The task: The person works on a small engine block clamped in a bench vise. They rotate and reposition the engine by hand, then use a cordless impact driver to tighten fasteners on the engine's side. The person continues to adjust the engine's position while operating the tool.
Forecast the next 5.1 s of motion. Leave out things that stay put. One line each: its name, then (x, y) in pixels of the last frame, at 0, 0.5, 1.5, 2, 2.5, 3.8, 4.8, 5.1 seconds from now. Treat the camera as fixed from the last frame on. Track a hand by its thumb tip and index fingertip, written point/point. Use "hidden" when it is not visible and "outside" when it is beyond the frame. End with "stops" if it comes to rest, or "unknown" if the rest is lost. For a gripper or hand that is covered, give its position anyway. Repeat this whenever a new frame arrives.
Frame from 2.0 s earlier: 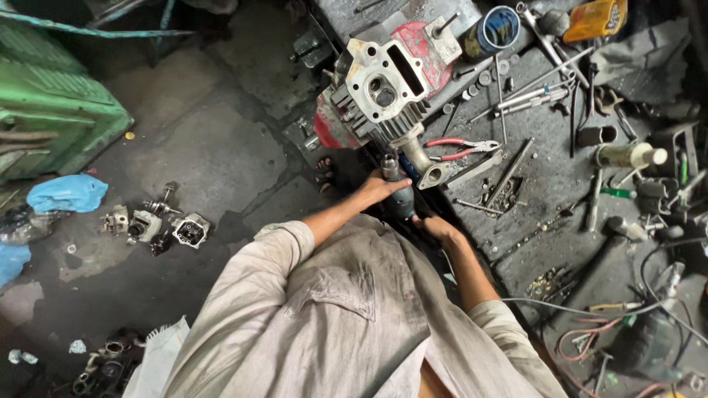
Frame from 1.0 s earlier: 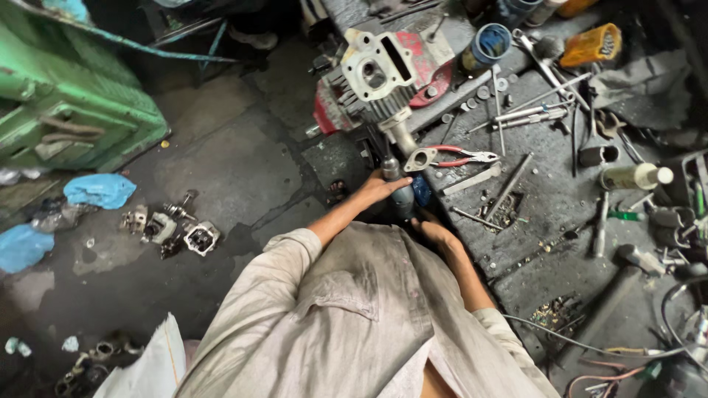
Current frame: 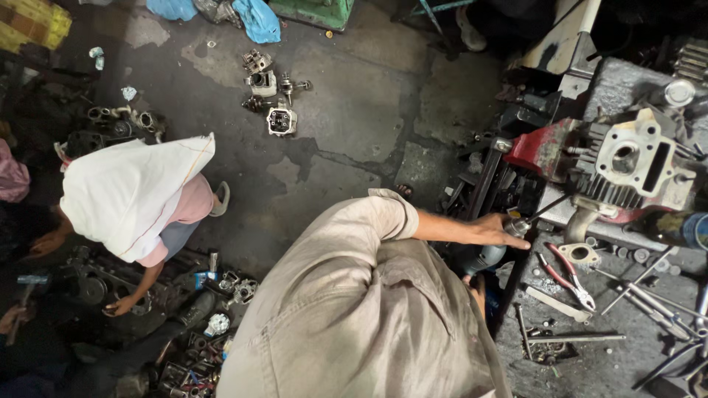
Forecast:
blue-grey power drill: (487, 252) (480, 252) (474, 252) stops
left hand: (537, 250)/(529, 229) (520, 245)/(515, 237) (518, 235)/(519, 233) (531, 224)/(522, 234) (528, 225)/(525, 222) (520, 209)/(523, 201) (529, 198)/(529, 185) (528, 198)/(530, 187)
right hand: (460, 260)/(471, 253) (460, 268)/(472, 261) (455, 268)/(472, 266) (454, 267)/(474, 267) (453, 268)/(469, 261) (448, 274)/(445, 277) stops

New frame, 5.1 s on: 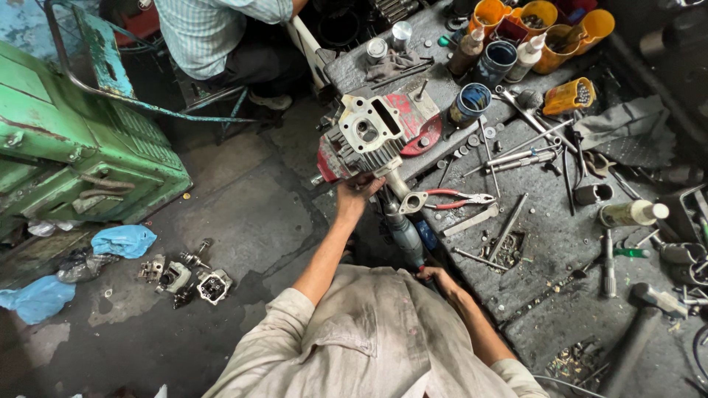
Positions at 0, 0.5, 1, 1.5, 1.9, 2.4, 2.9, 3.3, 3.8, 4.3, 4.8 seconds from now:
blue-grey power drill: (405, 235) (408, 236) (412, 241) (410, 239) (410, 240) (412, 240) (413, 245) (416, 248) (420, 253) (420, 255) (414, 243)
left hand: (384, 178)/(379, 170) (380, 173)/(386, 176) (380, 177)/(388, 176) (389, 182)/(391, 176) (388, 187)/(388, 180) (387, 188)/(386, 182) (388, 189)/(390, 184) (390, 190)/(390, 184) (396, 197)/(394, 183) (391, 192)/(386, 177) (384, 181)/(373, 165)
right hand: (409, 268)/(412, 273) (414, 268)/(412, 272) (417, 273)/(418, 277) (420, 274)/(417, 277) (417, 273)/(413, 278) (421, 276)/(415, 279) (423, 280)/(420, 285) (424, 281)/(420, 285) (429, 288)/(427, 293) (429, 286)/(425, 290) (423, 275)/(422, 278)

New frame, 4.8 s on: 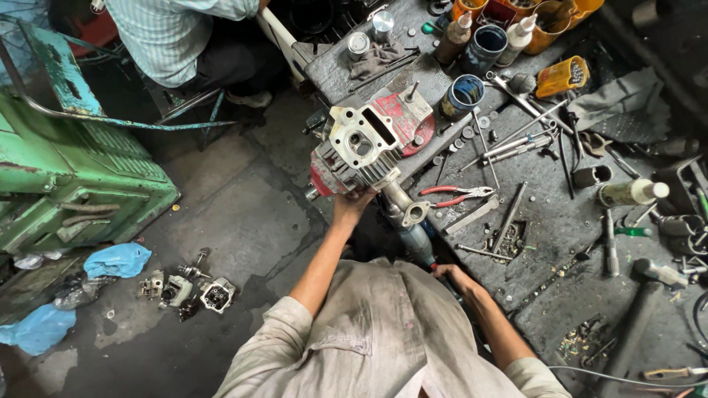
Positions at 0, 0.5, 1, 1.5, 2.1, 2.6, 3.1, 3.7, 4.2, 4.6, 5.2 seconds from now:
left hand: (380, 183)/(367, 166) (379, 177)/(381, 176) (384, 182)/(385, 173) (385, 184)/(383, 175) (386, 186)/(382, 173) (383, 185)/(380, 174) (387, 186)/(383, 175) (400, 208)/(395, 192) (420, 233)/(417, 215) (418, 233)/(413, 216) (413, 235)/(392, 232)

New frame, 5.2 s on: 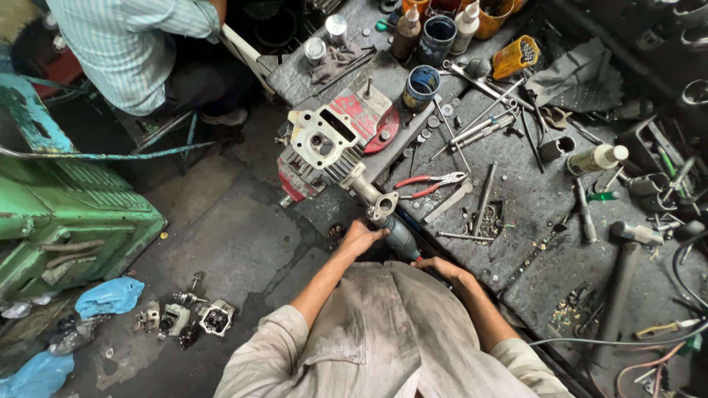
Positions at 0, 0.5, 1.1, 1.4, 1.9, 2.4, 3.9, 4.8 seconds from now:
left hand: (397, 229)/(377, 230) (397, 229)/(387, 219) (396, 227)/(389, 215) (395, 228)/(389, 215) (395, 232)/(387, 218) (390, 232)/(375, 220) stops
right hand: (408, 263)/(405, 271) (409, 264)/(407, 271) (410, 264)/(405, 271) (409, 264)/(404, 271) (406, 264)/(401, 272) (405, 265)/(400, 272) (403, 255)/(410, 247) (404, 256)/(412, 245)

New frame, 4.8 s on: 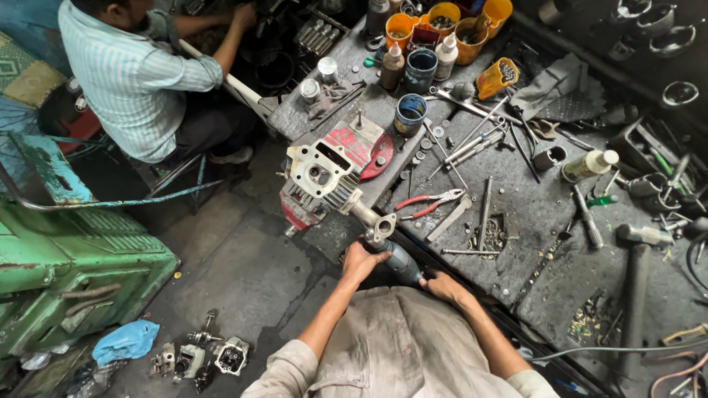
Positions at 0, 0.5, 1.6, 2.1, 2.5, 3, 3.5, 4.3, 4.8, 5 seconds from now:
right hand: (413, 277)/(420, 266) (412, 278)/(419, 268) (413, 278)/(420, 263) (414, 275)/(421, 264) (415, 275)/(423, 265) (415, 275)/(422, 265) (417, 275)/(424, 267) (416, 268)/(418, 276) (415, 258)/(417, 269) (413, 261)/(420, 281)

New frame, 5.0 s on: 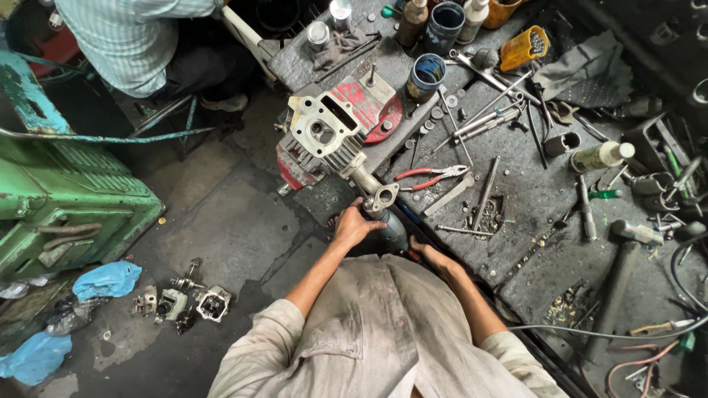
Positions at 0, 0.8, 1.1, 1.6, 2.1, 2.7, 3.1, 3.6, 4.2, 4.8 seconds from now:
left hand: (389, 226)/(370, 200) (382, 225)/(368, 202) (377, 226)/(365, 207) (381, 221)/(374, 207) (392, 214)/(381, 201) (389, 214)/(379, 206) (394, 216)/(385, 211) (396, 214)/(387, 211) stops
right hand: (404, 233)/(409, 254) (401, 236)/(398, 258) (401, 237)/(402, 255) (396, 247)/(400, 236) (398, 246)/(401, 247) (398, 246)/(399, 238) (403, 246)/(408, 240) (407, 247)/(411, 243) stops

